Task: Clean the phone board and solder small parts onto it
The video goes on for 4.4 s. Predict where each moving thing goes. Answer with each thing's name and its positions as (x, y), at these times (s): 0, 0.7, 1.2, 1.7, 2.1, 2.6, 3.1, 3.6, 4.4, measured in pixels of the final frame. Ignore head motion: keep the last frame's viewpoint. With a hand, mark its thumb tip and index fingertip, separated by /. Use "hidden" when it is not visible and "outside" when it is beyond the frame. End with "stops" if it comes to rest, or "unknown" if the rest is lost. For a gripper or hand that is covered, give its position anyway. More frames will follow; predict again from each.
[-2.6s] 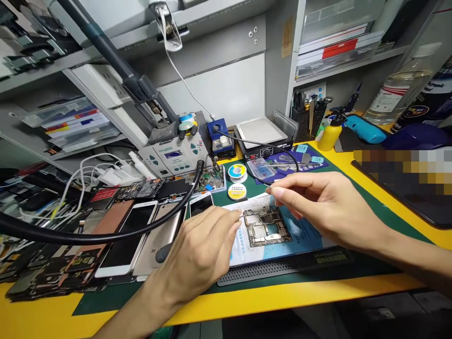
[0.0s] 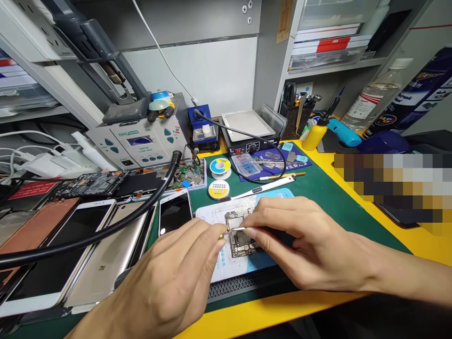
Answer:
left hand: (214, 247)/(231, 240) (215, 245)/(228, 244) (215, 246)/(225, 250) (216, 245)/(229, 246) (214, 245)/(230, 240) (213, 248)/(229, 250) (217, 244)/(234, 239) (215, 243)/(231, 241) (213, 249)/(232, 244)
right hand: (254, 232)/(245, 242) (255, 231)/(244, 240) (254, 233)/(243, 238) (255, 233)/(242, 233) (257, 233)/(242, 235) (254, 232)/(244, 235) (256, 234)/(246, 238) (258, 238)/(254, 248) (260, 244)/(267, 259)

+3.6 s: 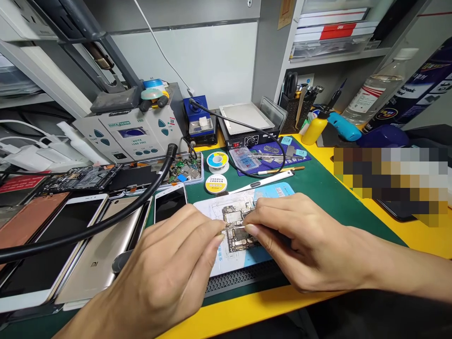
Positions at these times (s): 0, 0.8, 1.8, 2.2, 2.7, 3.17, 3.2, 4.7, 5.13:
left hand: (212, 238)/(228, 236) (210, 244)/(229, 239) (207, 245)/(229, 231) (207, 245)/(231, 231) (208, 245)/(231, 232) (208, 247)/(233, 236) (208, 247)/(232, 235) (207, 244)/(231, 236) (206, 240)/(231, 233)
right hand: (256, 232)/(251, 243) (257, 238)/(265, 253) (258, 238)/(262, 253) (257, 236)/(266, 253) (257, 237)/(265, 253) (258, 238)/(262, 253) (257, 237)/(264, 253) (256, 237)/(257, 252) (254, 236)/(265, 252)

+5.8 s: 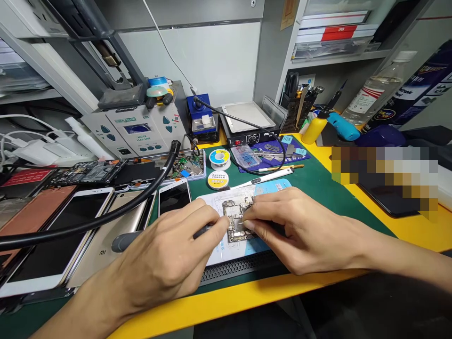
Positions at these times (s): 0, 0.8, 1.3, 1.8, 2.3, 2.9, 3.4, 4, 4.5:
grey-handled precision tool with brass tip: (174, 234) (174, 234) (173, 234) (173, 235) (174, 235) (177, 243) (187, 256) (187, 259) (188, 253)
small metal shield plate: (239, 220) (239, 220) (239, 219) (246, 208) (248, 207) (242, 206) (241, 215) (240, 217) (238, 213)
left hand: (209, 236)/(233, 228) (210, 233)/(232, 229) (211, 234)/(232, 232) (209, 228)/(227, 220) (210, 228)/(226, 224) (213, 225)/(230, 219) (214, 228)/(239, 218) (217, 233)/(241, 222) (214, 225)/(235, 217)
right hand: (255, 228)/(267, 242) (253, 226)/(269, 240) (252, 222)/(266, 239) (250, 214)/(264, 230) (248, 208)/(266, 229) (246, 211)/(250, 223) (250, 219)/(246, 230) (247, 221)/(246, 239) (249, 214)/(243, 231)

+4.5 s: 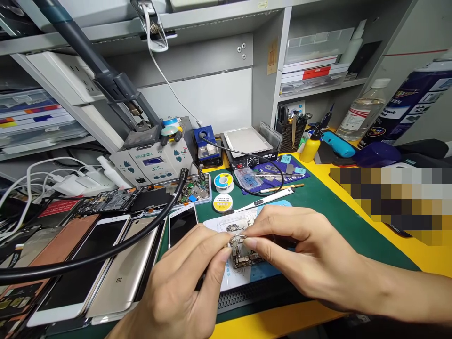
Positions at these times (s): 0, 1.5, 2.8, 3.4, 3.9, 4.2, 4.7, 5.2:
grey-handled precision tool with brass tip: (196, 280) (195, 277) (197, 279) (204, 270) (206, 269) stops
small metal shield plate: (239, 238) (238, 235) (240, 242) (255, 226) (247, 239) stops
left hand: (219, 251)/(237, 242) (219, 249)/(238, 241) (219, 253)/(239, 242) (223, 251)/(236, 248) (223, 251)/(239, 255) stops
right hand: (250, 240)/(245, 256) (249, 238)/(239, 250) (257, 241)/(243, 247) (261, 232)/(258, 239) (260, 244)/(250, 245) stops

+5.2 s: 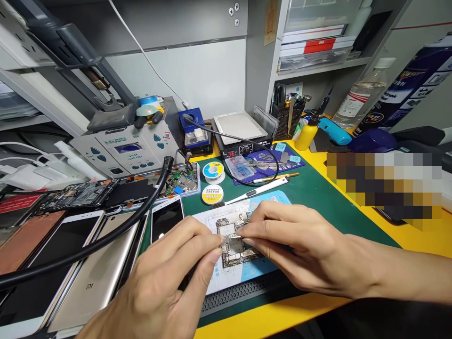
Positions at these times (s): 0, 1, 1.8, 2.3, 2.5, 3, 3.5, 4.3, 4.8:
left hand: (209, 251)/(227, 255) (209, 253)/(230, 252) (207, 252)/(232, 245) (209, 251)/(232, 245) (209, 253)/(232, 246) (210, 251)/(232, 246) (211, 254)/(229, 247) (209, 255)/(234, 246) (211, 257)/(236, 249)

